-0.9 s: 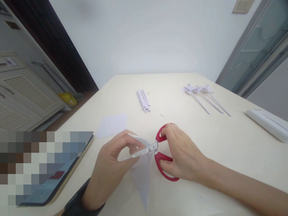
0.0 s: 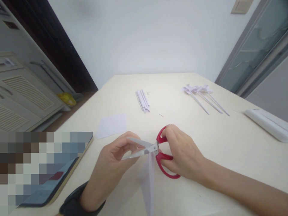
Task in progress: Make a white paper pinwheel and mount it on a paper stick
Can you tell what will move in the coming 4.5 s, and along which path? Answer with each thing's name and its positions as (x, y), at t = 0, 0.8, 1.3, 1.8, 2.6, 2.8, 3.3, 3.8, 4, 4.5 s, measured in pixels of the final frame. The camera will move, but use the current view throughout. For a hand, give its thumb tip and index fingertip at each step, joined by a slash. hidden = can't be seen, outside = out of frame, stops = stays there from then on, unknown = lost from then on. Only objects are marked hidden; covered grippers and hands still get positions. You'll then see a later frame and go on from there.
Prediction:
left hand: (144, 152)/(143, 151) (142, 151)/(141, 152) (142, 151)/(142, 151) (145, 151)/(144, 152) (143, 152)/(141, 153) (143, 152)/(141, 152) (142, 149)/(143, 150) (145, 153)/(147, 153) (148, 155)/(151, 155) (150, 153)/(152, 156)
right hand: (166, 153)/(163, 144) (166, 153)/(165, 146) (165, 155)/(162, 144) (166, 154)/(163, 145) (167, 154)/(163, 145) (167, 155)/(163, 145) (166, 151)/(166, 146) (156, 158)/(162, 146) (158, 161)/(161, 147) (162, 161)/(163, 148)

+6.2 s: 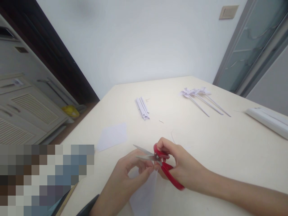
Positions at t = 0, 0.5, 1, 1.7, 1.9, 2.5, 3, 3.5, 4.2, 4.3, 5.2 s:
red-handled scissors: (157, 158) (158, 158) (158, 159) (159, 154) (163, 145) (155, 158) (156, 158) stops
left hand: (153, 167)/(154, 174) (151, 167)/(153, 172) (152, 167)/(154, 170) (150, 165)/(152, 167) (148, 162)/(147, 166) (145, 162)/(145, 162) (145, 165)/(144, 163) (147, 166)/(145, 165) (142, 165)/(142, 163) (143, 167)/(142, 164) (146, 166)/(143, 166)
right hand: (164, 174)/(163, 161) (163, 173)/(163, 161) (163, 174)/(164, 161) (163, 169)/(164, 158) (164, 161)/(166, 154) (163, 169)/(160, 158) (165, 167)/(161, 156) (167, 167)/(164, 160) (166, 164)/(163, 155) (166, 165)/(163, 156) (165, 168)/(163, 159)

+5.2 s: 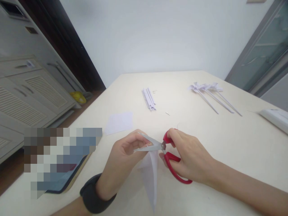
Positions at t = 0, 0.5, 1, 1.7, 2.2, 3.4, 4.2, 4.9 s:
red-handled scissors: (163, 146) (164, 147) (165, 141) (170, 134) (169, 133) (168, 140) (165, 140) (170, 132)
white paper square with diagonal slits: (151, 174) (152, 174) (150, 170) (141, 175) (144, 169) (145, 160) (155, 169) (151, 167)
left hand: (153, 150)/(151, 150) (153, 149)/(152, 150) (149, 145)/(151, 146) (155, 147)/(156, 152) (150, 144)/(149, 150) (142, 132)/(139, 132) (158, 156)/(164, 146) (159, 155)/(163, 148)
right hand: (170, 155)/(169, 146) (172, 155)/(169, 147) (168, 151)/(175, 148) (166, 154)/(168, 145) (164, 152)/(166, 145) (164, 155)/(169, 146) (165, 155)/(168, 146) (166, 149)/(168, 143)

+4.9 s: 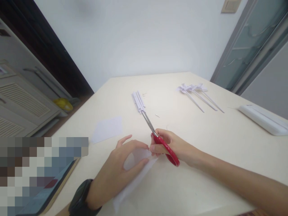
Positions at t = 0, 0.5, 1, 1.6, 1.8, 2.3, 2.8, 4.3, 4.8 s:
red-handled scissors: (156, 136) (155, 138) (153, 146) (155, 140) (148, 149) (147, 151) (148, 150) (148, 152) (150, 153)
white paper square with diagonal slits: (138, 173) (137, 175) (140, 182) (115, 182) (114, 182) (117, 180) (117, 183) (128, 178) (134, 177)
left hand: (147, 159)/(151, 151) (145, 160)/(149, 156) (145, 162)/(152, 161) (135, 154)/(133, 155) (136, 153)/(132, 158) (140, 157)/(137, 154) (138, 152)/(137, 152) (139, 154)/(137, 155) (139, 156)/(138, 156)
right hand: (151, 153)/(154, 146) (151, 157)/(154, 149) (151, 167)/(155, 154) (151, 152)/(154, 152) (148, 169)/(152, 154) (153, 162)/(153, 151) (152, 159)/(152, 149) (159, 158)/(154, 149) (163, 158)/(158, 151)

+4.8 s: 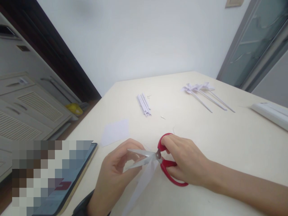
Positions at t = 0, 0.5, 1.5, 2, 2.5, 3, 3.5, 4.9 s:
red-handled scissors: (158, 155) (158, 154) (163, 138) (161, 138) (160, 138) (162, 137) (161, 137) (158, 138)
white paper square with diagonal slits: (143, 181) (141, 181) (141, 180) (138, 182) (137, 183) (138, 182) (138, 182) (161, 184)
left hand: (147, 159)/(146, 160) (146, 160)/(145, 161) (145, 155)/(146, 160) (146, 155)/(148, 157) (145, 155)/(148, 156) (147, 155)/(149, 158) (146, 153)/(149, 157) (151, 157)/(153, 157)
right hand: (171, 161)/(165, 154) (171, 161)/(165, 153) (162, 148)/(168, 159) (160, 147)/(167, 163) (164, 141)/(166, 161) (162, 141)/(165, 159) (161, 144)/(168, 157) (157, 164)/(159, 152)

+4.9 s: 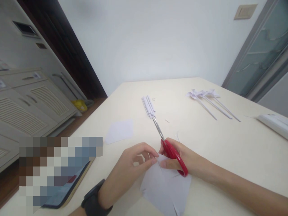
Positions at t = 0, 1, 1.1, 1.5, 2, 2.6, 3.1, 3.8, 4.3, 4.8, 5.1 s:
red-handled scissors: (164, 140) (167, 133) (170, 130) (175, 127) (179, 125) (178, 128) (166, 148) (168, 142) (164, 145) (163, 148) (160, 154)
white paper square with diagonal slits: (166, 186) (160, 172) (156, 163) (158, 166) (164, 174) (169, 179) (159, 190) (153, 186) (137, 181) (140, 185) (140, 185)
left hand: (156, 158)/(158, 159) (154, 154)/(155, 144) (150, 149)/(150, 141) (153, 149)/(152, 144) (156, 155)/(157, 155) (159, 161)/(160, 163) (160, 164)/(158, 166) (154, 160)/(158, 164) (153, 154)/(153, 157) (154, 157)/(155, 160) (155, 155)/(157, 158)
right hand: (162, 166)/(164, 155) (167, 154)/(166, 147) (169, 144)/(169, 144) (171, 143)/(172, 138) (172, 144)/(173, 136) (170, 148)/(172, 138) (162, 166)/(165, 158) (162, 159)/(167, 152) (160, 159)/(168, 155) (161, 164)/(172, 160) (161, 168)/(168, 159)

